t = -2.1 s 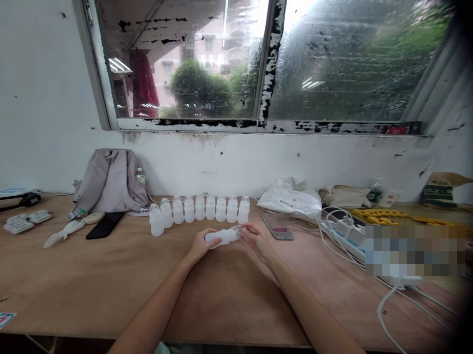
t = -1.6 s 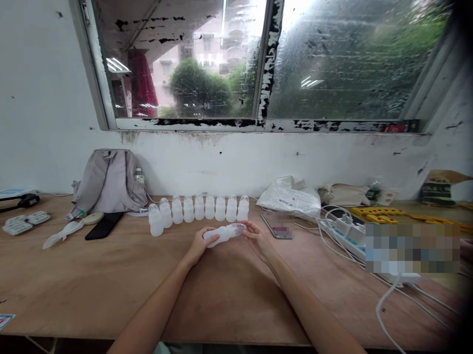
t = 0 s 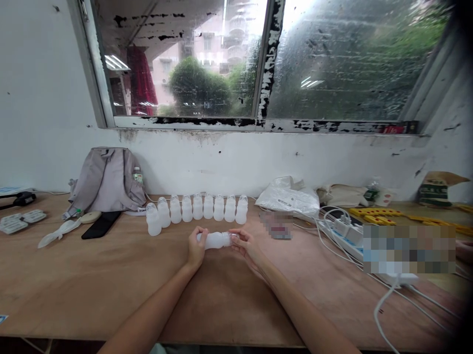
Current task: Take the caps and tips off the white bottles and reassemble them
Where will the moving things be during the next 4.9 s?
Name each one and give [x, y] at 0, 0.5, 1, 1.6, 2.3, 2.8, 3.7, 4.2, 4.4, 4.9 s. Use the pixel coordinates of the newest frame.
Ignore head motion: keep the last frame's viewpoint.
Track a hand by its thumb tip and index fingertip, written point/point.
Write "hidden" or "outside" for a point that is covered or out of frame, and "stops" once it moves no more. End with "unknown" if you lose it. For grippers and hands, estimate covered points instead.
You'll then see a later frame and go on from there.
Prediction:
white baby bottle: [217, 240] [218, 241] [219, 241] [229, 236] [230, 233] [240, 226] [253, 215] stops
white baby bottle: [153, 221] [153, 221] [153, 221] [153, 221] [153, 221] [153, 221] [153, 221] [153, 221] [152, 216] [200, 226]
clear bottle cap: [151, 206] [151, 206] [151, 206] [151, 206] [151, 206] [151, 206] [151, 206] [151, 206] [151, 206] [212, 220]
left hand: [207, 229]/[208, 237] [207, 233]/[208, 239] [209, 234]/[211, 240] [225, 245]/[223, 231] [228, 249]/[226, 237] [229, 253]/[223, 239] [226, 251]/[224, 240] [177, 215]/[164, 207] [163, 215]/[140, 214] [196, 230]/[194, 221]
right hand: [233, 237]/[231, 232] [233, 237]/[231, 232] [235, 237]/[232, 231] [245, 226]/[241, 222] [228, 244]/[229, 231] [237, 235]/[240, 226] [250, 222]/[253, 217] [250, 219]/[253, 213] [244, 221]/[243, 216] unknown

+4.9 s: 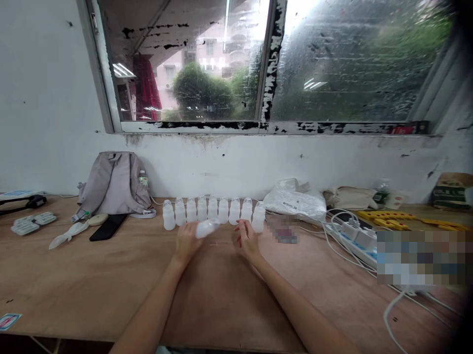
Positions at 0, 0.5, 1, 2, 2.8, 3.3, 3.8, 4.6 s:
white baby bottle: [205, 229] [221, 244] [209, 233] [219, 256] [220, 256] [176, 218] [170, 221] [159, 228]
clear bottle cap: [217, 223] [234, 238] [239, 230] hidden hidden hidden [238, 231] [238, 231]
white screw ring: hidden hidden [211, 226] [224, 240] [227, 237] [231, 230] [221, 248] [217, 243]
clear bottle nipple: hidden hidden [213, 221] [227, 231] [230, 229] [235, 226] [223, 242] [219, 238]
left hand: [201, 233]/[199, 224] [220, 249]/[220, 240] [212, 240]/[210, 232] [223, 258]/[230, 253] [227, 257]/[230, 253] [187, 220]/[176, 215] unknown

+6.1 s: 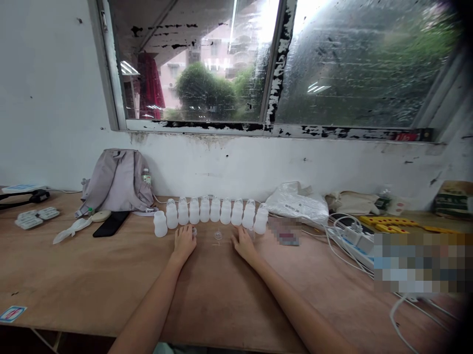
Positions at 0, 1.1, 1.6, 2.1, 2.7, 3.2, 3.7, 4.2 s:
white baby bottle: [171, 215] [178, 211] [221, 246] [224, 261] [221, 257] [221, 248] [214, 249] [214, 252]
clear bottle cap: [171, 203] hidden [217, 226] [227, 235] [228, 231] [224, 226] stops
white screw ring: hidden hidden hidden [226, 243] [226, 238] [223, 233] stops
left hand: [193, 235]/[194, 230] [181, 201]/[177, 195] [218, 228]/[217, 216] [233, 246]/[230, 246] [225, 241]/[232, 248] [228, 242]/[224, 238] [224, 240]/[223, 240] [219, 237]/[225, 241]
right hand: [234, 236]/[233, 227] [235, 235]/[233, 226] [237, 232]/[232, 226] [231, 228]/[226, 226] [231, 225]/[225, 226] [224, 219]/[222, 219] stops

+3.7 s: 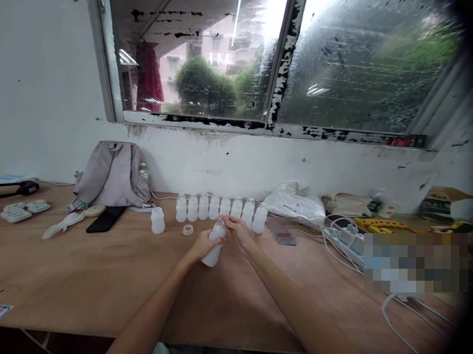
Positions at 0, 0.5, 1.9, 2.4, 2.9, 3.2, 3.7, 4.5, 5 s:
white baby bottle: [214, 248] [215, 251] [218, 247] [224, 264] [223, 260] [224, 260] [224, 257] [228, 261] [219, 252]
clear bottle cap: [221, 225] [222, 224] hidden [252, 236] stops
white screw ring: [219, 232] [220, 232] [221, 234] [229, 246] [229, 237] [233, 239] [232, 238] [232, 238] [239, 233]
clear bottle nipple: hidden hidden [223, 227] [227, 228] [232, 229] [236, 232] [235, 231] [234, 230] [241, 227]
left hand: [224, 239]/[222, 238] [219, 235]/[224, 239] [228, 250]/[223, 238] [232, 263]/[234, 259] [228, 255]/[235, 254] [225, 238]/[237, 255] [226, 235]/[235, 244] [230, 241]/[235, 246] [221, 244]/[221, 238]
right hand: [224, 218]/[220, 217] [224, 217]/[219, 218] [233, 229]/[228, 222] [224, 234]/[223, 238] [238, 224]/[233, 228] [236, 227]/[237, 231] [237, 226]/[236, 221] [236, 229]/[232, 228] [242, 224]/[238, 223]

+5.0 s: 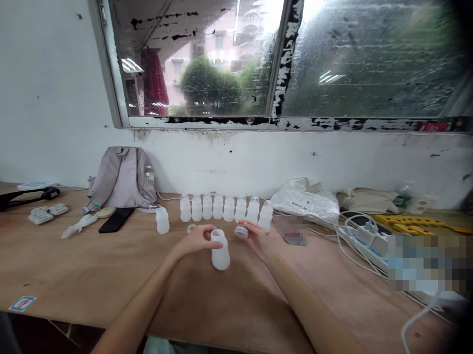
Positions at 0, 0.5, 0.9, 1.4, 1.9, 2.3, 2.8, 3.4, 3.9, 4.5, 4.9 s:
white baby bottle: [220, 252] [173, 213] stops
white screw ring: [241, 233] [230, 244] [227, 249] [222, 240] [216, 245] [209, 236] [203, 232] [197, 230] stops
clear bottle nipple: [243, 226] [231, 237] [228, 241] [224, 235] [220, 242] [231, 236] [229, 233] [224, 233] stops
clear bottle cap: [184, 198] [184, 198] [184, 198] [184, 198] [184, 198] [184, 198] [184, 198] [184, 198] [184, 198] [184, 198] [192, 206]
left hand: [221, 244]/[222, 238] [178, 209]/[171, 204] [176, 211]/[170, 205] [220, 240]/[219, 222] [222, 252]/[222, 241] [212, 241]/[210, 232] [203, 235]/[202, 225] [196, 233]/[197, 224] [195, 233]/[197, 228] [188, 216]/[189, 206] [189, 203]/[186, 196]
right hand: [244, 223]/[240, 222] [231, 233]/[228, 235] [227, 236]/[225, 239] [227, 233]/[229, 238] [222, 242]/[223, 244] [234, 239]/[228, 233] [232, 236]/[230, 229] [226, 234]/[226, 231] stops

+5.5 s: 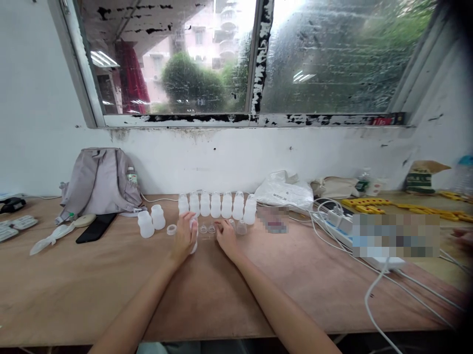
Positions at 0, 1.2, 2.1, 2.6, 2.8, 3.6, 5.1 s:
white baby bottle: [193, 236] [201, 247] [199, 246] [201, 239] [202, 249] [200, 248] [171, 212]
clear bottle cap: [194, 220] [211, 218] [252, 228] stops
white screw ring with nipple: hidden [208, 227] [201, 227] [204, 230] [204, 235] [207, 228] [207, 241]
left hand: [193, 222]/[194, 212] [206, 231]/[215, 236] [203, 230]/[209, 232] [212, 244]/[206, 230] [212, 248]/[210, 239] [213, 242]/[214, 239] [175, 212]/[172, 201]
right hand: [217, 226]/[214, 222] [220, 208]/[212, 211] [251, 224]/[252, 220] [205, 226]/[206, 216] [198, 226]/[198, 223] [217, 217]/[214, 222] [208, 231]/[207, 234]

